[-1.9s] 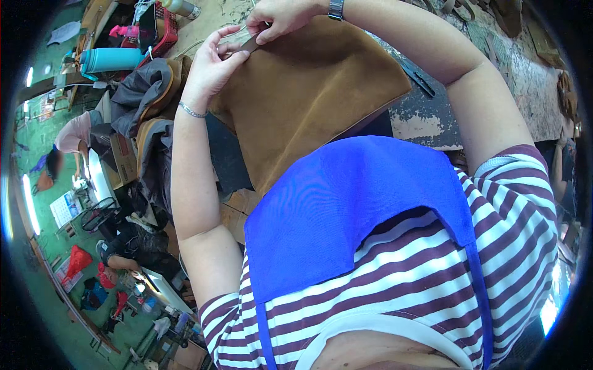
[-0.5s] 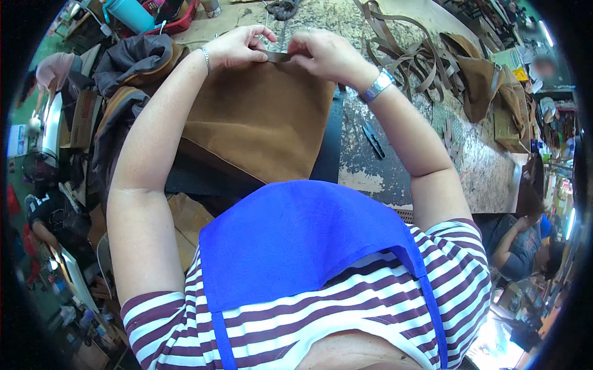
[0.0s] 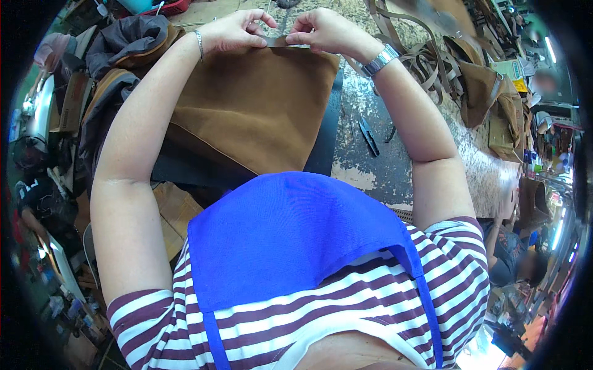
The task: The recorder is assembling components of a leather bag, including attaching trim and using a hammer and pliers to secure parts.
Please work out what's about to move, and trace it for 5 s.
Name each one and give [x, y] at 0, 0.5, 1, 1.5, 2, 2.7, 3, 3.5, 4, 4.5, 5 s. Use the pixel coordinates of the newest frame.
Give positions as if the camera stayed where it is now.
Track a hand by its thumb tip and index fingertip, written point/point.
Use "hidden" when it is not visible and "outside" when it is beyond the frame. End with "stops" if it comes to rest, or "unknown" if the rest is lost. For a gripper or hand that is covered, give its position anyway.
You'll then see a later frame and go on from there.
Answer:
dark brown leather trim strip: [275, 42] [277, 43] [285, 45] [289, 46] [295, 46] [294, 48] [305, 49] [305, 47] [303, 50] [305, 51] [301, 48]
left hand: [263, 45]/[276, 29] [262, 43]/[272, 26] [273, 47]/[281, 23] [281, 45]/[301, 23] [281, 47]/[296, 26] [279, 49]/[291, 27] [302, 50]/[317, 27] [296, 50]/[304, 31] [293, 51]/[298, 34] [302, 51]/[304, 33] [292, 56]/[298, 38]
right hand: [288, 41]/[296, 39] [290, 47]/[293, 41] [295, 48]/[297, 46] [291, 49]/[297, 51] [313, 42]/[317, 40] [307, 48]/[308, 45] [308, 50]/[309, 46] [321, 47]/[324, 45] [318, 53]/[318, 56] [313, 52]/[318, 55] [318, 48]/[317, 44]

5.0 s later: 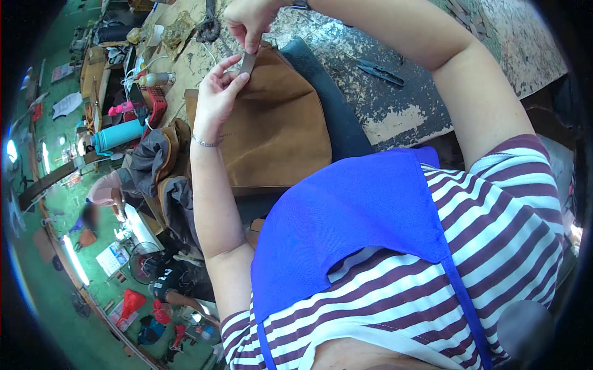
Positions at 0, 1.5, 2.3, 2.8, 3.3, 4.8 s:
brown suede bag: [269, 125] [262, 138] [265, 141] stops
dark brown leather trim strip: [247, 63] [235, 90] [243, 87] [242, 85] [240, 92] [242, 95]
left hand: [248, 74]/[241, 55] [248, 109]/[234, 95] [252, 104]/[244, 89] [248, 101]/[251, 96] [249, 105]/[252, 103] [244, 101]/[252, 102]
right hand: [254, 53]/[255, 46] [227, 68]/[237, 59] [246, 87]/[251, 76] [246, 89]/[252, 80] [247, 89]/[246, 82] [257, 104]/[259, 96]

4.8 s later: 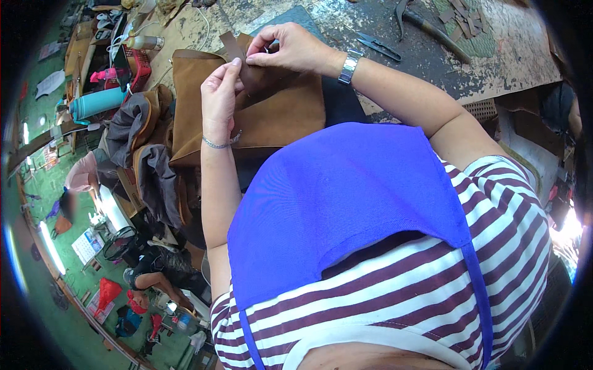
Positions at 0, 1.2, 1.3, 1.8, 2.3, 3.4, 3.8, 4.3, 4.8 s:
dark brown leather trim strip: [236, 54] [249, 47] [247, 46] [248, 45] [250, 44] [256, 37] [256, 37] [261, 35] [264, 37]
black thread snips: [379, 47] [379, 42] [376, 42] [260, 55] [246, 35] [270, 36] [271, 41] [275, 39] [277, 41]
left hand: [238, 60]/[244, 63] [252, 58]/[248, 47] [251, 56]/[246, 45] [253, 58]/[242, 45] [254, 56]/[242, 40] [253, 48]/[249, 37] [255, 46]/[238, 30] [262, 45]/[240, 27] [264, 47]/[242, 30]
right hand: [251, 63]/[253, 57] [382, 51]/[379, 33] [383, 48]/[378, 35] [271, 59]/[273, 56] [265, 39]/[263, 37] [270, 44]/[280, 37] [272, 43]/[297, 49] [274, 38]/[295, 52] [278, 40]/[295, 51]

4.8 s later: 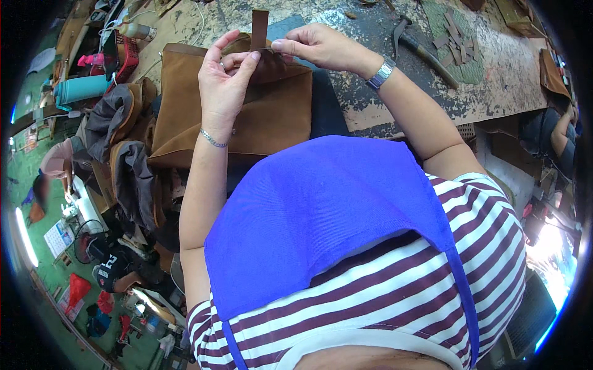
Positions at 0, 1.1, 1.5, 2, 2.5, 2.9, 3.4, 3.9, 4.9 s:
brown suede bag: [241, 107] [242, 107] [242, 99] [237, 92] [230, 90] [201, 124] [224, 109] [230, 123] [217, 117]
dark brown leather trim strip: [258, 43] [265, 41] [252, 40] [232, 41] [233, 29] outside [197, 114] [179, 111] [211, 89]
black thread snips: [276, 51] [277, 50] [308, 16] [340, 46] stops
left hand: [258, 54]/[238, 33] [263, 53]/[243, 31] [260, 47]/[240, 25] [232, 137]/[200, 114] [209, 139]/[173, 143] [173, 124]/[100, 143] [207, 141]/[185, 119] [199, 143]/[173, 142] [166, 70]/[154, 52]
right hand: [273, 48]/[287, 61] [276, 48]/[292, 60] [310, 22]/[318, 36] [296, 3]/outside [274, 8]/outside [163, 132]/[146, 113] [207, 88]/[196, 72] [193, 81]/[178, 75] [222, 93]/[201, 87]

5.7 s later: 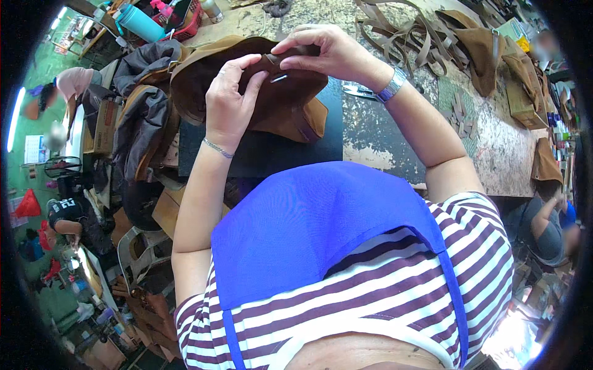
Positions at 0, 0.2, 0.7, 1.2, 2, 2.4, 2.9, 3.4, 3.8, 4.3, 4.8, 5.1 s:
brown suede bag: [259, 92] [264, 92] [264, 80] [274, 75] [275, 78] [276, 75] [285, 79] [284, 76] [283, 73] stops
dark brown leather trim strip: [270, 63] [274, 61] [278, 45] [286, 42] [289, 43] [291, 41] [296, 44] [302, 37] [305, 40] [304, 43] [311, 52] [311, 54]
left hand: [263, 71]/[256, 58] [261, 70]/[261, 55] [273, 53]/[271, 35] [279, 49]/[278, 38] [281, 51]/[282, 42] [282, 46]/[283, 39] [291, 47]/[293, 39] [300, 44]/[297, 34] [297, 44]/[297, 31] [299, 48]/[298, 41] [294, 56]/[293, 50] [296, 56]/[293, 51]
right hand: [286, 63]/[277, 51] [289, 60]/[281, 50] [296, 47]/[290, 39] [299, 43]/[297, 40] [299, 39]/[297, 38] [302, 37]/[298, 40] [302, 45]/[300, 48] [314, 34]/[309, 38] [318, 36]/[314, 38] [316, 42]/[312, 38] [328, 52]/[326, 49] [326, 58]/[324, 55]

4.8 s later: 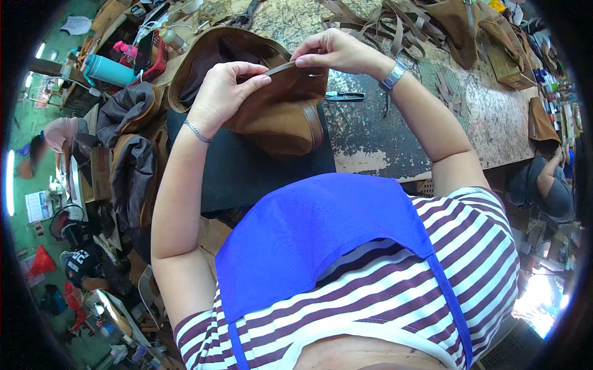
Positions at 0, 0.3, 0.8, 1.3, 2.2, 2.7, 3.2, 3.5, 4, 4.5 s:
brown suede bag: [259, 94] [261, 95] [266, 100] [269, 100] [267, 96] [270, 106] [267, 115] [254, 122] [233, 158] [235, 163]
dark brown leather trim strip: [281, 68] [282, 71] [283, 76] [282, 71] [271, 63] [271, 73] [264, 79] [244, 81] [231, 116] [227, 126]
left hand: [265, 78]/[262, 71] [266, 77]/[263, 71] [270, 81]/[265, 71] [270, 77]/[262, 65] [245, 66]/[245, 57] [246, 80]/[246, 75] [250, 84]/[247, 80] [220, 97]/[214, 73] [207, 131]/[203, 127] [212, 135]/[208, 130]
right hand: [298, 65]/[296, 62] [297, 71]/[295, 68] [299, 74]/[295, 72] [297, 71]/[295, 68] [294, 63]/[293, 61] [289, 74]/[289, 67] [274, 84]/[275, 77] [268, 78]/[266, 72] [251, 113]/[246, 105] [240, 126]/[239, 119]

